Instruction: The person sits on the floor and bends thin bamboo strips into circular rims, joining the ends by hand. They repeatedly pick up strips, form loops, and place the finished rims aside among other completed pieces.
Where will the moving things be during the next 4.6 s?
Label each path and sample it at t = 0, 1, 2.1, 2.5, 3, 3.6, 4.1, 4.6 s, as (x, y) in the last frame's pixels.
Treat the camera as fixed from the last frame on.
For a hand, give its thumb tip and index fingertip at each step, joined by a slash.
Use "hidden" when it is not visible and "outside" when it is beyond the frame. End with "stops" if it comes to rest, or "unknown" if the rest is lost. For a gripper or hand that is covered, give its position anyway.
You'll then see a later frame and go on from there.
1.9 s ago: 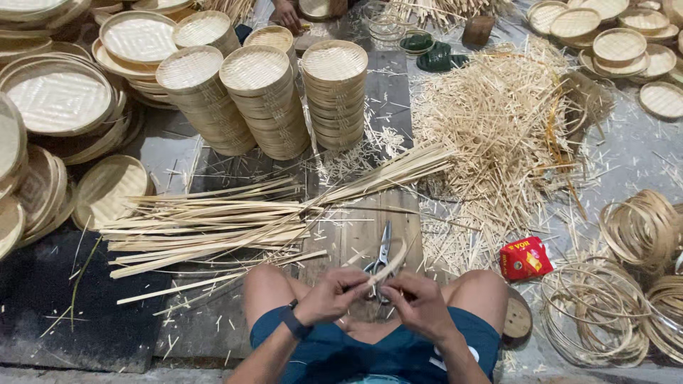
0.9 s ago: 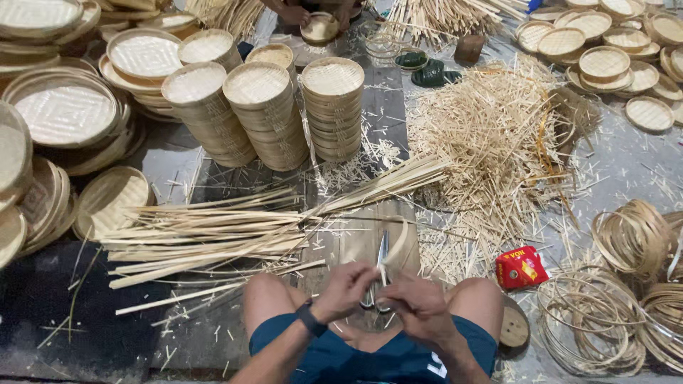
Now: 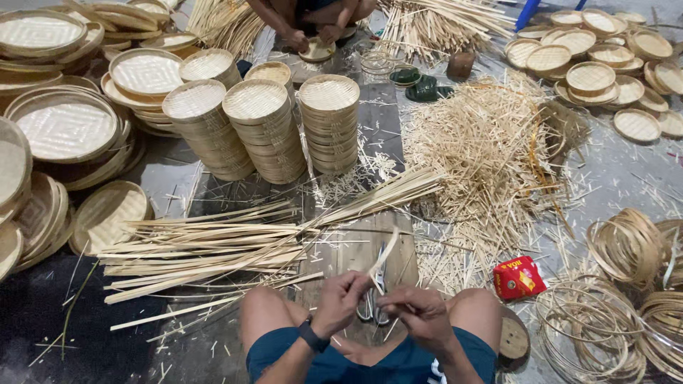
bamboo rim strip: (384, 254) (412, 265) (351, 324) (344, 326) (401, 319) (408, 319) (399, 291) (379, 260)
left hand: (366, 279)/(372, 286) (376, 286)/(380, 279) (372, 301)/(378, 295) (365, 292)/(368, 298) (360, 291)/(357, 293) (371, 326)/(373, 318) (373, 324)/(372, 316) (393, 315)/(399, 310)
right hand: (385, 304)/(381, 299) (384, 290)/(376, 285) (375, 299)/(374, 293) (377, 300)/(379, 291) (406, 289)/(402, 286) (378, 328)/(381, 348) (379, 343)/(388, 357) (429, 312)/(429, 334)

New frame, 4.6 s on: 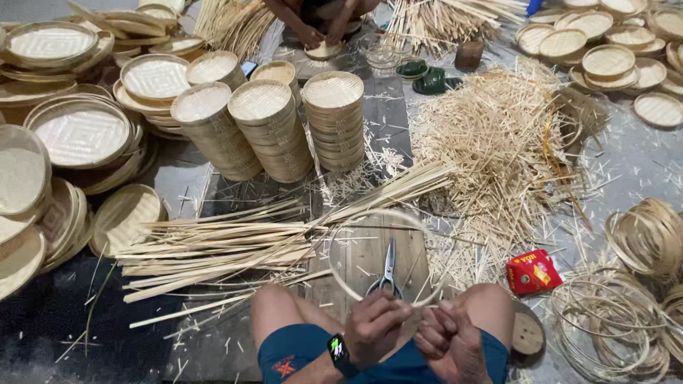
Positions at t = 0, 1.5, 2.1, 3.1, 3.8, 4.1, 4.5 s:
bamboo rim strip: (386, 258) (346, 345) (381, 313) (390, 299) (374, 288) hidden hidden
left hand: (400, 314)/(406, 309) (366, 267)/(360, 305) (348, 263)/(342, 284) (354, 250)/(348, 269) (329, 262)/(334, 277) (309, 267)/(306, 263) (301, 274)/(298, 263)
right hand: (438, 311)/(439, 334) (375, 304)/(374, 293) (416, 267)/(402, 285) (434, 260)/(431, 285) (413, 277)/(405, 274) (445, 211)/(445, 186) (402, 285)/(398, 289)

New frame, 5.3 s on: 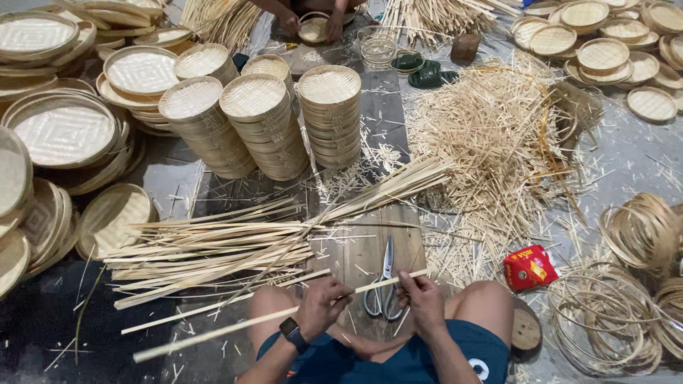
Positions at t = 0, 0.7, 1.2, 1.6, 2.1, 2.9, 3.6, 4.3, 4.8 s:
bamboo rim strip: (283, 314) (391, 331) (385, 378) (383, 377) (374, 377) (371, 371) (321, 281) (353, 269) (366, 242)
thin bamboo binding strand: hidden hidden hidden hidden hidden hidden hidden (390, 305) (370, 276)
left hand: (349, 300)/(350, 293) (258, 326)/(259, 325) (304, 287)/(315, 289) (345, 298)/(335, 309) (370, 310)/(373, 321) (380, 336)/(378, 347) (269, 250)/(278, 252) (312, 253)/(324, 259) (349, 273)/(353, 269)
right hand: (404, 275)/(398, 274) (525, 282)/(510, 269) (462, 293)/(459, 312) (458, 287)/(454, 284) (402, 335)/(383, 323) (388, 341)/(389, 335) (384, 293)/(384, 289) (385, 291)/(382, 284) (365, 274)/(367, 271)

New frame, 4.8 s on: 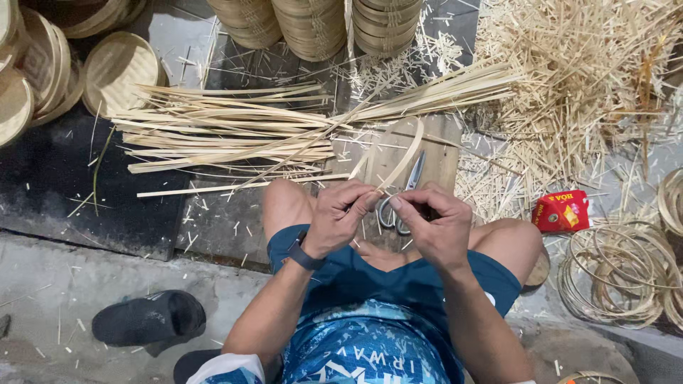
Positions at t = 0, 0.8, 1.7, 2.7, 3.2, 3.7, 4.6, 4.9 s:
bamboo rim strip: (403, 163) (412, 177) (398, 161) (362, 167) (360, 158) (438, 238) (434, 224) (381, 171)
thin bamboo binding strand: (400, 205) (397, 210) hidden hidden (380, 229) (397, 225) (397, 215) (382, 217)
left hand: (375, 196)/(380, 192) (379, 204)/(383, 205) (375, 184)/(378, 189) (370, 211)/(380, 205) (363, 208)/(369, 204) (399, 246)/(403, 251) (392, 240)/(393, 243) (365, 194)/(367, 194)
right hand: (395, 201)/(397, 198) (396, 211)/(398, 205) (398, 212)/(398, 208) (364, 215)/(370, 186) (369, 207)/(367, 201) (401, 173)/(388, 167) (390, 175)/(384, 177) (379, 204)/(376, 208)

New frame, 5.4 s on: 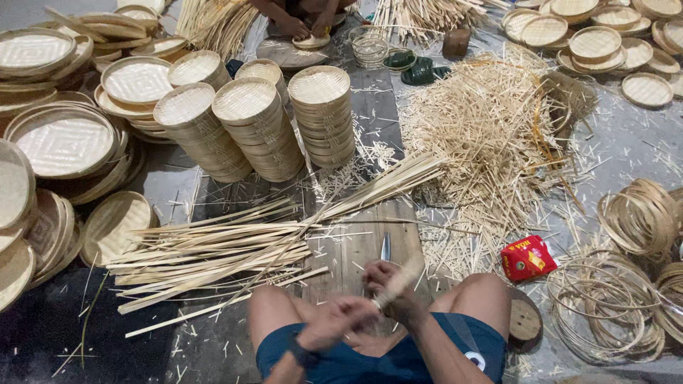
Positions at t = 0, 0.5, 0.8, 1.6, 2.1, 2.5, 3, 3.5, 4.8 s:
bamboo rim strip: (397, 284) (323, 263) (381, 252) (319, 303) (333, 325) (354, 330) (363, 335) (402, 327) (306, 268)
thin bamboo binding strand: (364, 311) (365, 313) (366, 315) (362, 332) (359, 343) hidden hidden hidden (576, 357)
left hand: (366, 313)/(373, 317) (351, 296)/(357, 297) (351, 284)/(349, 272) (344, 292)/(347, 294) (340, 295)/(352, 305) (342, 296)/(347, 306) (347, 300)/(348, 311) (348, 298)/(344, 303) (335, 305)/(337, 299)
right hand: (374, 272)/(367, 273) (354, 300)/(354, 297) (378, 273)/(370, 273) (347, 301)/(346, 299) (359, 302)/(362, 296) (359, 301)/(365, 298) (357, 306)/(364, 300) (380, 309)/(379, 289) (462, 284)/(459, 287)

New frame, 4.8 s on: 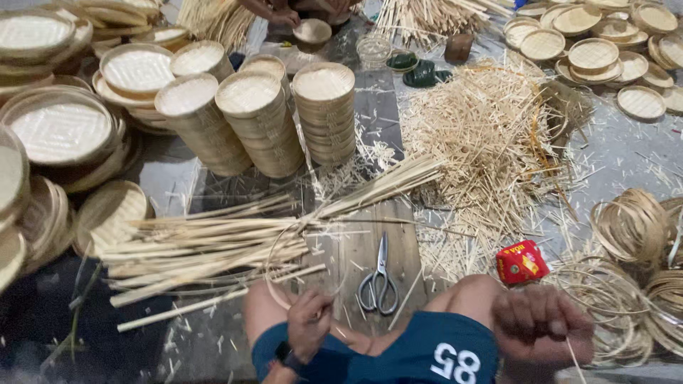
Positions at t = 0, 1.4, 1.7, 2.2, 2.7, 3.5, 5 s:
bamboo rim strip: (304, 267) (380, 336) (378, 325) hidden hidden hidden hidden
bamboo rim strip: hidden hidden hidden hidden hidden (339, 261) (379, 364)
left hand: (332, 304)/(335, 298) (350, 289)/(350, 304) (338, 279)/(336, 298) (297, 276)/(299, 278) (287, 275)/(282, 264) (282, 299)/(286, 291) (374, 303)/(375, 317)
right hand: (461, 284)/(459, 288) (378, 297)/(379, 292) (387, 278)/(384, 275) (400, 225)/(395, 225) (386, 261)/(383, 265) (439, 254)/(428, 264) (401, 320)/(377, 308)

